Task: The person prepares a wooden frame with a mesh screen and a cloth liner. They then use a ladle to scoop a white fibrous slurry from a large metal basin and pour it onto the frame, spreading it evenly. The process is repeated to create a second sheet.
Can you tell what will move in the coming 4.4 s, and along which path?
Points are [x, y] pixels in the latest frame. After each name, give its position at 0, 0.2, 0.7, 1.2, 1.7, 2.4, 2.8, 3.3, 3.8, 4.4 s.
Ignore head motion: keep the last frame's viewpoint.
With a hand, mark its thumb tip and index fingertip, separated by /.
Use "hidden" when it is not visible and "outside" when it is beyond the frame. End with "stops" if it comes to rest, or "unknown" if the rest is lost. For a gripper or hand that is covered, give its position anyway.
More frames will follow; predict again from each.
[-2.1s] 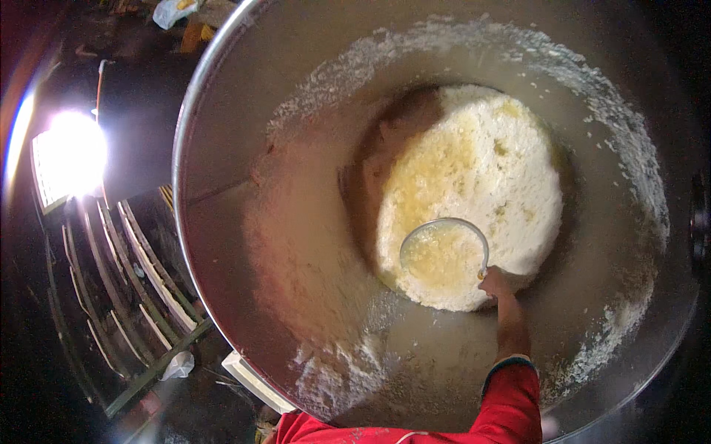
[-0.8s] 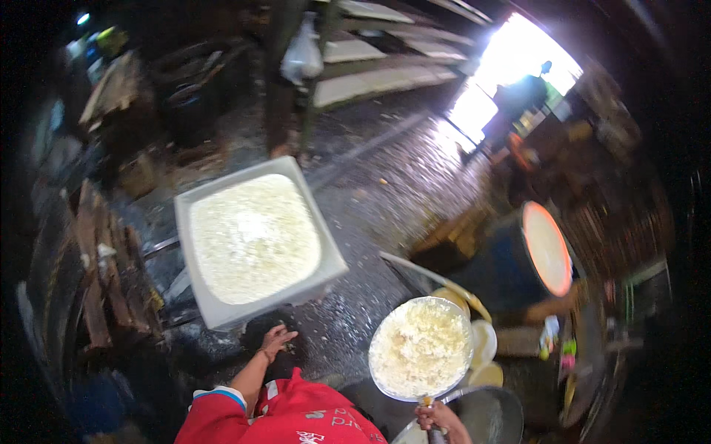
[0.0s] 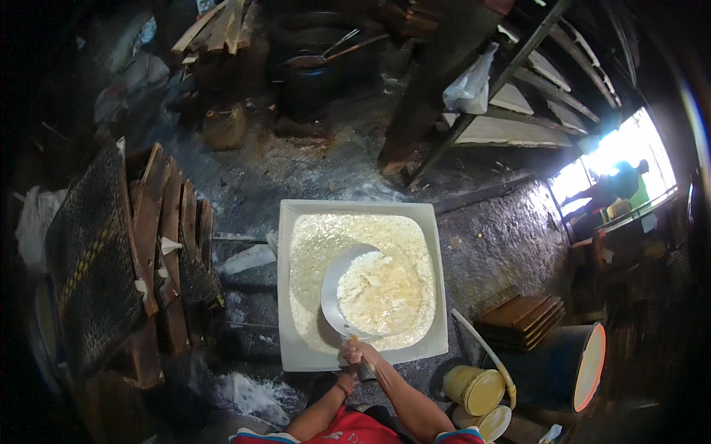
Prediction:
wide round metal ladle: [361, 291] [321, 282] [453, 424] outside [396, 441] outside outside [423, 350] [363, 293] [426, 394]
left hand: [357, 362]/[358, 357] [353, 360]/[351, 356] [355, 372]/[349, 367] [402, 438]/[399, 429] [408, 442]/[401, 433] [390, 436]/[382, 430] [389, 420]/[382, 412] [354, 358]/[359, 357] [362, 366]/[364, 361] [361, 375]/[363, 371]
right hand: [347, 339]/[350, 346] [314, 346]/[322, 349] outside outside outside outside outside [398, 403]/[399, 408] [349, 343]/[354, 347] [413, 425]/[413, 426]

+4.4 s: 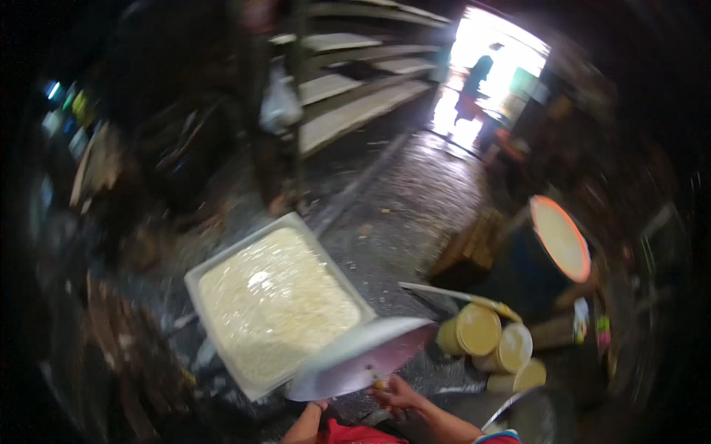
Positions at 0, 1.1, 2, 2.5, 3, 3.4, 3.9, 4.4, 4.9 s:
wide round metal ladle: [361, 359] [419, 439] [510, 440] [416, 349] [281, 311] [225, 314] [381, 368] outside [476, 422]
left hand: [327, 378]/[332, 374] [477, 396]/[468, 382] [463, 414]/[456, 411] [278, 407]/[268, 407] [272, 401]/[260, 400] [268, 396]/[254, 397] [295, 400]/[283, 388] [489, 403]/[486, 389] [483, 398]/[491, 376]
right hand: [371, 392]/[375, 394] outside outside [434, 406]/[436, 408] [296, 357]/[299, 360] [250, 360]/[255, 358] [397, 399]/[400, 400] outside [457, 429]/[456, 428]

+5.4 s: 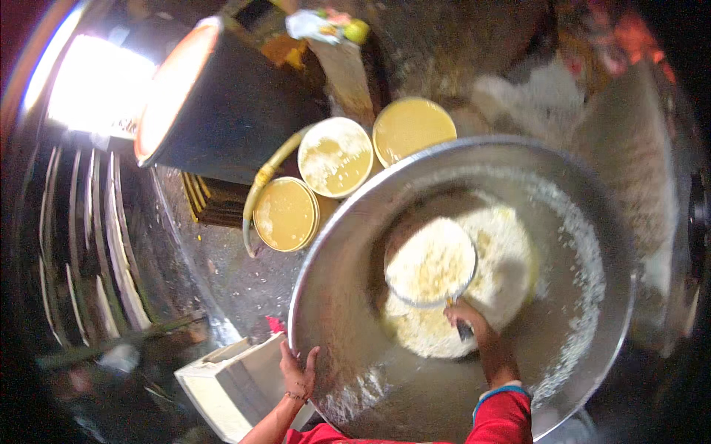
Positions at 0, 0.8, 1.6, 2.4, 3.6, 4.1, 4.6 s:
wide round metal ladle: [430, 262] [255, 379] [224, 401] [233, 358] [456, 230] [463, 283] [248, 375]
left hand: [317, 350]/[297, 340] [299, 421]/[309, 421] [304, 439]/[307, 440] [289, 420]/[289, 418] [311, 343]/[285, 328] [325, 340]/[303, 323] [310, 427]/[313, 428]
right hand: [445, 311]/[444, 314] [321, 432]/[322, 432] [248, 408]/[247, 408] [272, 403]/[281, 405] [450, 277]/[452, 282] [502, 347]/[506, 350] [304, 416]/[306, 413]

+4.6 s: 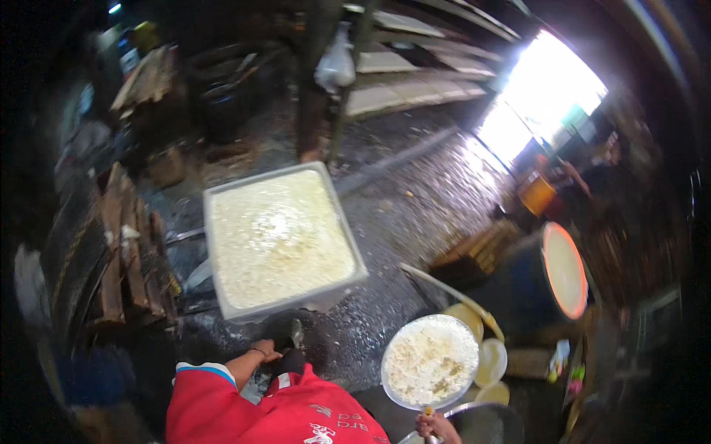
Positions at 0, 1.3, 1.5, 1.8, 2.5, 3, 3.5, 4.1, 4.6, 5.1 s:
wide round metal ladle: [430, 362] [423, 290] [468, 382] outside outside [447, 443] [469, 406] [307, 252] [308, 242] [408, 274]
left hand: [282, 356]/[271, 351] [273, 342]/[263, 340] [310, 346]/[299, 341] [438, 391]/[435, 383] [453, 391]/[462, 372] [446, 400]/[446, 391] [369, 387]/[361, 377] [243, 333]/[230, 328] [243, 328]/[236, 327] [248, 342]/[238, 337]
right hand: [421, 417]/[421, 417] [406, 327]/[409, 330] [436, 408]/[434, 412] outside [409, 440]/[407, 443] outside outside [306, 304]/[309, 308] [313, 281]/[315, 280] [396, 317]/[401, 321]

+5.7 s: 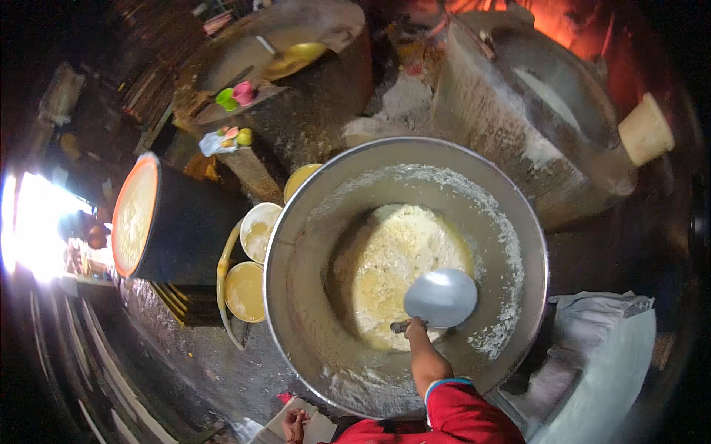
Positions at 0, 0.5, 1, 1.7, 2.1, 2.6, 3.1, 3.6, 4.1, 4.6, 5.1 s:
wide round metal ladle: [440, 297] [441, 256] [415, 241] [249, 427] outside outside [220, 439] [378, 282] [443, 287] [418, 244] [304, 324]
left hand: [301, 412]/[301, 414] [305, 425]/[305, 427] [324, 429]/[325, 431] outside outside outside outside [326, 439]/[326, 437] [298, 431]/[296, 427] [315, 435]/[314, 434] [348, 436]/[350, 435]
right hand: [412, 315]/[411, 316] [415, 279]/[417, 281] [441, 280]/[442, 285] [291, 431]/[294, 430] outside outside [247, 435]/[242, 429] [389, 335]/[393, 336] [415, 301]/[417, 301] [438, 286]/[441, 289] [377, 346]/[380, 346]

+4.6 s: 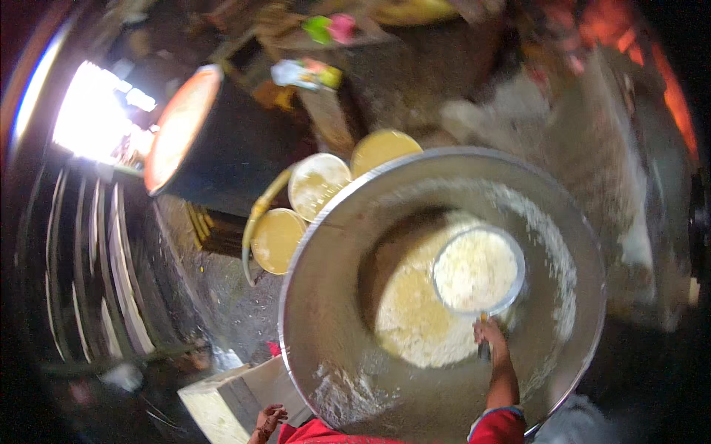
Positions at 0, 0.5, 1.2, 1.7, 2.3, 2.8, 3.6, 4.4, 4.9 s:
wide round metal ladle: [478, 271] [351, 295] [216, 434] [199, 440] [175, 429] [264, 391] hidden hidden hidden
white cloth liner: [253, 394] [253, 394] [253, 394] [253, 394] [253, 394] [253, 394] [253, 394] [253, 394] [248, 436]
left hand: [282, 410]/[282, 406] [311, 419]/[314, 417] outside outside outside [334, 435]/[344, 442] [312, 421]/[325, 423] [293, 407]/[300, 402] [269, 438]/[269, 430]
right hand: [474, 324]/[476, 328] [388, 385]/[392, 385] [253, 425]/[254, 426] [228, 414]/[226, 413] [222, 386]/[221, 380] [278, 353]/[271, 333] [201, 358]/[204, 345] [200, 376]/[202, 372] [259, 402]/[261, 399]

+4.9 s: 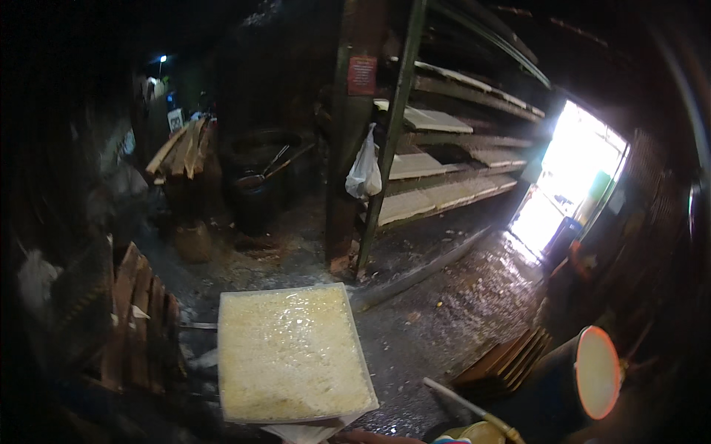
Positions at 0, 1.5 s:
white cloth liner: [306, 432] outside
left hand: [284, 427]/[293, 424] [127, 401]/[122, 402]
right hand: [340, 434]/[343, 435] [512, 383]/[517, 381]

